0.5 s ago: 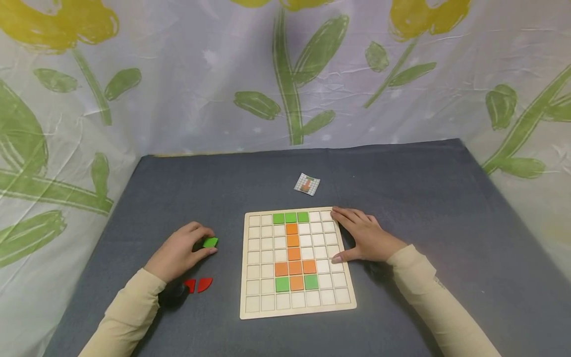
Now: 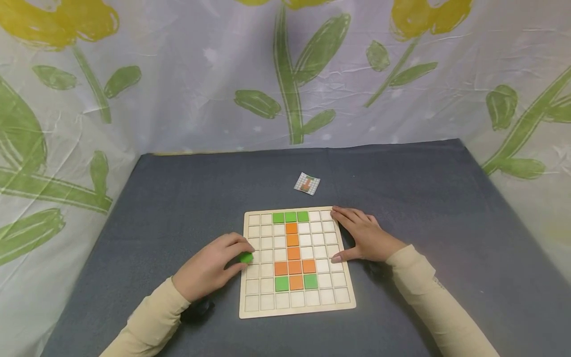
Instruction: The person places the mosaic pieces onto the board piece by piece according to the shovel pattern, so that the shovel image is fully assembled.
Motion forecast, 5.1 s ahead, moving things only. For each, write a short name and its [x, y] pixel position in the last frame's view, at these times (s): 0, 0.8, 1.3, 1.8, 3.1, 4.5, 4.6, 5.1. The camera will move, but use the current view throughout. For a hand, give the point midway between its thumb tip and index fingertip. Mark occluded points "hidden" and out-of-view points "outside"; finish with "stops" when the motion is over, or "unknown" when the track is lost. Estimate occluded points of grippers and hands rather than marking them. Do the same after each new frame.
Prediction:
green square tile: [246, 258] [294, 306] [295, 303] [298, 301] stops
red quarter-circle tile: [204, 282] [204, 282] [204, 282] [204, 282] [204, 282] [205, 281] [209, 281] [226, 279]
red quarter-circle tile: [189, 284] [189, 284] [189, 284] [189, 284] hidden [193, 283] [197, 283] [213, 281]
left hand: [246, 258] [291, 307] [291, 305] [292, 302] [215, 279] [201, 282] [204, 282] [220, 280]

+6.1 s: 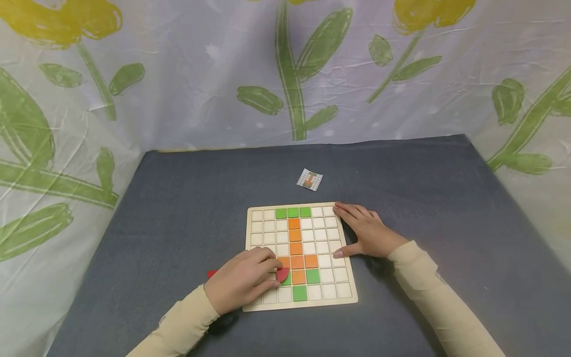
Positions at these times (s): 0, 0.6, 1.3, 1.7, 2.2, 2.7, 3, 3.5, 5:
red quarter-circle tile: [282, 275] [309, 290] stops
red quarter-circle tile: [211, 274] [211, 274] [211, 274] [211, 274] [211, 274] [211, 274] [211, 274] [213, 277] [270, 287]
left hand: [275, 276] [301, 290] [308, 293] [310, 292] [296, 284] [228, 268] [208, 272] [213, 277] [268, 287]

